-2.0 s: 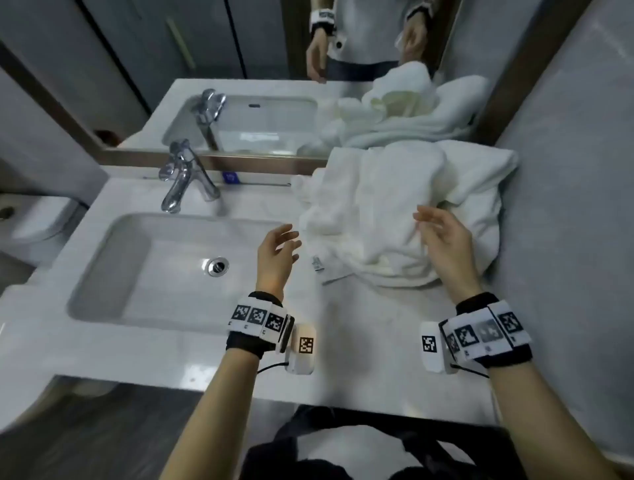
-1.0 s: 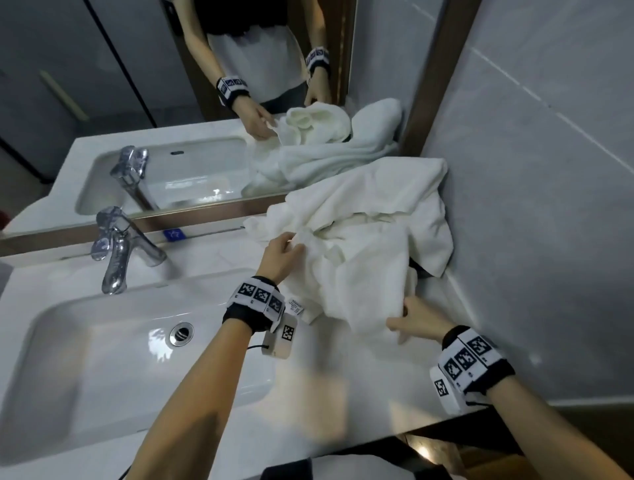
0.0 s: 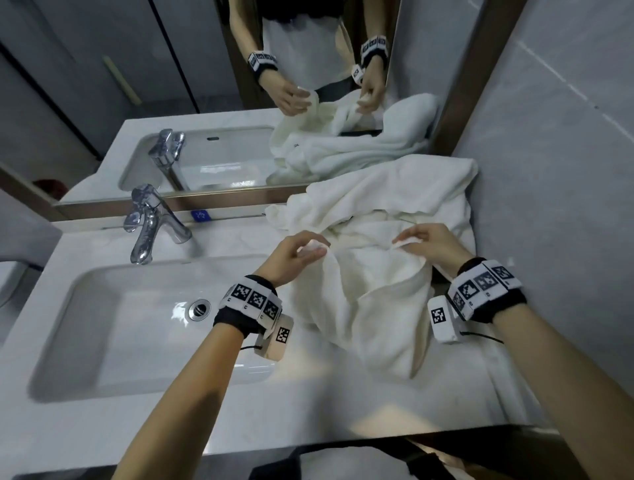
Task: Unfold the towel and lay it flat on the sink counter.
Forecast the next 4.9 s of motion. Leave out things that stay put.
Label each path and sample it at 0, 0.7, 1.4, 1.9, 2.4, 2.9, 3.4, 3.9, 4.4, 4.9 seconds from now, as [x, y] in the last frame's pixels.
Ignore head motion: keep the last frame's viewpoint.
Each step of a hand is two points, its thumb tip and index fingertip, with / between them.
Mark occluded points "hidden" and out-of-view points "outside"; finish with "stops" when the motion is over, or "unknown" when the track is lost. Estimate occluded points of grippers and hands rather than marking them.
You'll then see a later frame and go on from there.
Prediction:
white hand towel with label: [365, 300] [393, 278] [363, 269] [352, 280] [347, 288] [352, 280] [382, 225] [364, 258] [365, 261] [360, 260]
left hand: [323, 248]/[327, 247] [371, 240]/[376, 238] [285, 198]/[287, 202] [272, 229]/[272, 226] [268, 244]/[268, 245] [261, 238]/[262, 236] [240, 154]/[243, 163] [264, 202]/[268, 204] [287, 217]/[284, 228] [277, 225]/[271, 229]
right hand: [405, 248]/[398, 241] [426, 212]/[411, 210] [461, 257]/[450, 243] [435, 256]/[427, 248] [425, 267]/[433, 264] [449, 227]/[451, 222] [556, 126]/[565, 97] [459, 178]/[454, 159] [433, 201]/[444, 201] [453, 220]/[453, 221]

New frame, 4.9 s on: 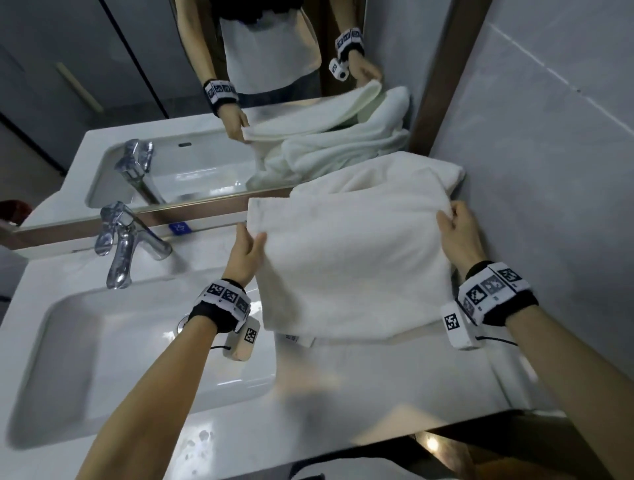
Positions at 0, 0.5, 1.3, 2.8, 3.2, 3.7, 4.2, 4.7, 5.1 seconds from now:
white hand towel with label: [352, 262] [355, 259] [356, 287] [362, 284] [359, 289] [356, 295] [363, 290] [384, 298] [363, 328]
left hand: [263, 233]/[257, 237] [261, 201]/[261, 194] [335, 261]/[332, 236] [269, 253]/[264, 256] [279, 270]/[278, 271] [270, 268]/[278, 272] [240, 267]/[236, 260] [191, 281]/[199, 260] [240, 283]/[240, 277]
right hand: [442, 213]/[441, 213] [459, 248]/[457, 239] [372, 203]/[378, 197] [445, 206]/[443, 194] [426, 219]/[444, 211] [440, 223]/[451, 231] [473, 212]/[465, 204] [519, 197]/[517, 212] [437, 226]/[435, 224]

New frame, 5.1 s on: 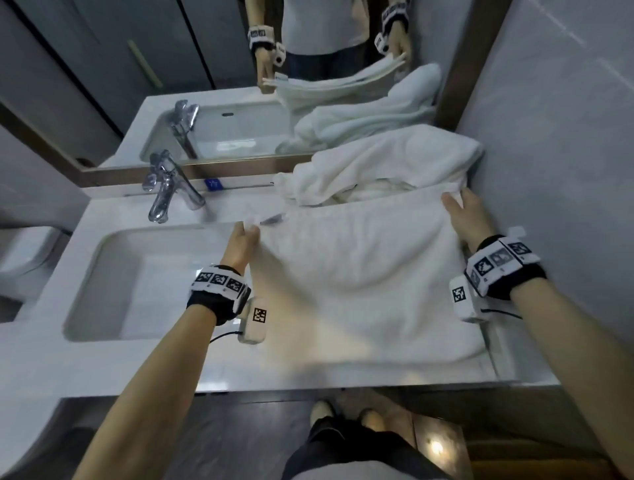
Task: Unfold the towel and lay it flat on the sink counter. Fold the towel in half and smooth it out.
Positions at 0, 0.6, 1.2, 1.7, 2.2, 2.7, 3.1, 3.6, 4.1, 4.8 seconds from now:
white hand towel with label: [362, 282] [356, 280] [354, 288] [355, 291] [353, 292] [351, 308] [350, 309] [348, 328] [347, 329] [352, 316]
left hand: [256, 227]/[257, 223] [273, 260]/[277, 275] [259, 280]/[268, 294] [268, 291]/[261, 303] [252, 308]/[252, 318] [261, 324]/[253, 331] [249, 351]/[239, 345] [232, 381]/[253, 371] [234, 356]/[239, 345] [248, 294]/[243, 304]
right hand: [445, 194]/[446, 195] [424, 251]/[431, 247] [439, 284]/[454, 303] [446, 296]/[454, 314] [445, 314]/[440, 309] [445, 334]/[455, 348] [459, 367]/[470, 350] [464, 417]/[445, 380] [461, 380]/[456, 369] [450, 278]/[450, 282]

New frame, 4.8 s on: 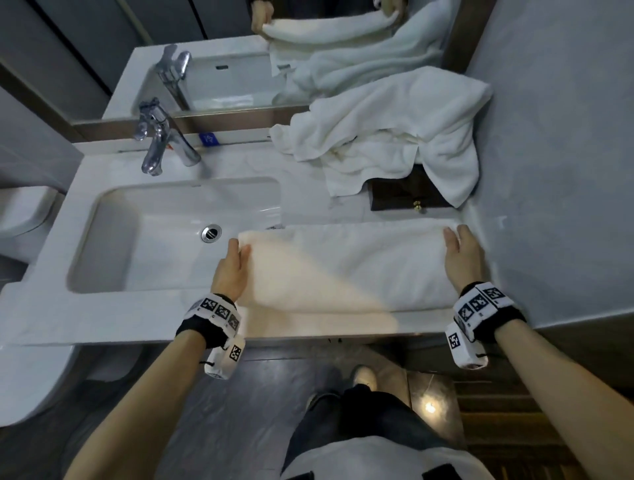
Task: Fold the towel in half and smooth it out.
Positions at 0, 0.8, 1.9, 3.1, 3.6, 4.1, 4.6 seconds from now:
white hand towel with label: [349, 267] [347, 258] [361, 257] [363, 252] [363, 246] [368, 247] [360, 262]
left hand: [246, 246]/[240, 256] [266, 228]/[260, 243] [260, 280]/[269, 267] [281, 214]/[276, 228] [275, 240]/[277, 214] [286, 216]/[282, 227] [279, 232]/[275, 232]
right hand: [449, 229]/[449, 235] [415, 218]/[440, 214] [474, 280]/[458, 274] [444, 230]/[447, 225] [447, 243]/[452, 220] [433, 227]/[441, 238] [434, 254]/[441, 245]

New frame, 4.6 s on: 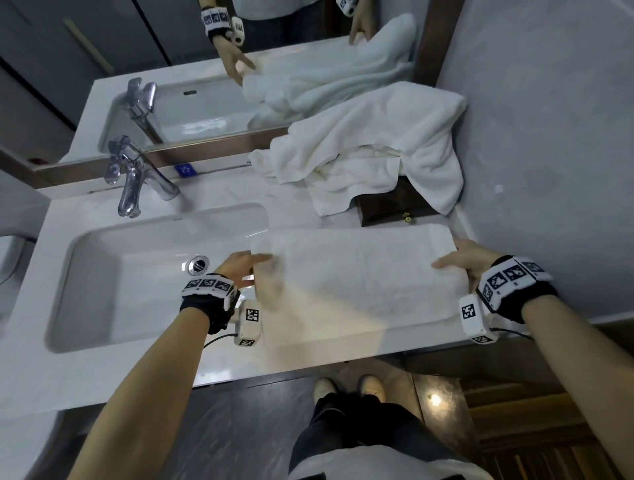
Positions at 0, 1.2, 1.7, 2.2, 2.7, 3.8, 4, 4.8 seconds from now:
white hand towel with label: [359, 282] [356, 274] [360, 268] [361, 273] [357, 272] [357, 256] stops
left hand: [272, 261]/[267, 261] [264, 252]/[262, 255] [272, 240]/[274, 252] [271, 258]/[268, 262] [274, 257]/[268, 261] [256, 232]/[253, 223] [260, 228]/[250, 222] [266, 248]/[255, 250]
right hand: [431, 266]/[435, 254] [428, 249]/[432, 259] [438, 237]/[443, 248] [440, 258]/[442, 253] [431, 260]/[434, 259] [442, 235]/[438, 238] [440, 242]/[440, 244] [433, 258]/[434, 262]

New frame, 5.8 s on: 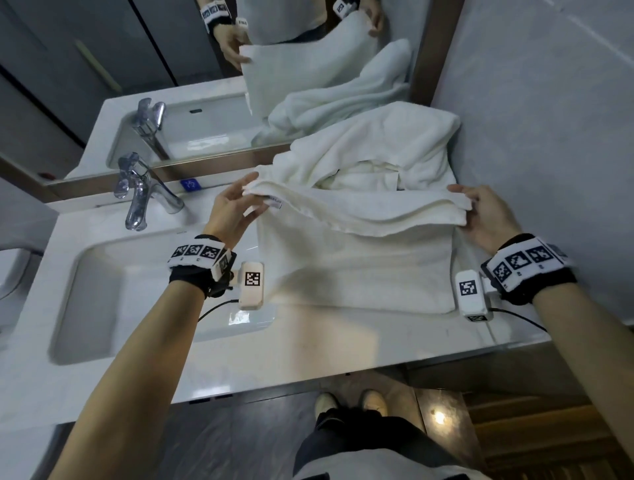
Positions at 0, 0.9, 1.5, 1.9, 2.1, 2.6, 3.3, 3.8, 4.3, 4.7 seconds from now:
white hand towel with label: [359, 247] [355, 246] [360, 270] [355, 274] [357, 274] [355, 271] [355, 243] [353, 120] [354, 302] [348, 314]
left hand: [262, 199]/[260, 178] [264, 207]/[259, 213] [276, 245]/[267, 238] [273, 246]/[262, 245] [273, 248]/[263, 248] [267, 248]/[260, 252] [248, 204]/[251, 207] [191, 80]/[194, 82] [244, 276]/[249, 272] [254, 290]/[254, 294]
right hand: [462, 195]/[449, 189] [444, 201]/[447, 194] [415, 227]/[429, 218] [411, 232]/[424, 225] [416, 237]/[426, 234] [432, 215]/[438, 225] [451, 185]/[451, 190] [513, 43]/[505, 51] [454, 268]/[456, 281] [436, 274]/[433, 279]

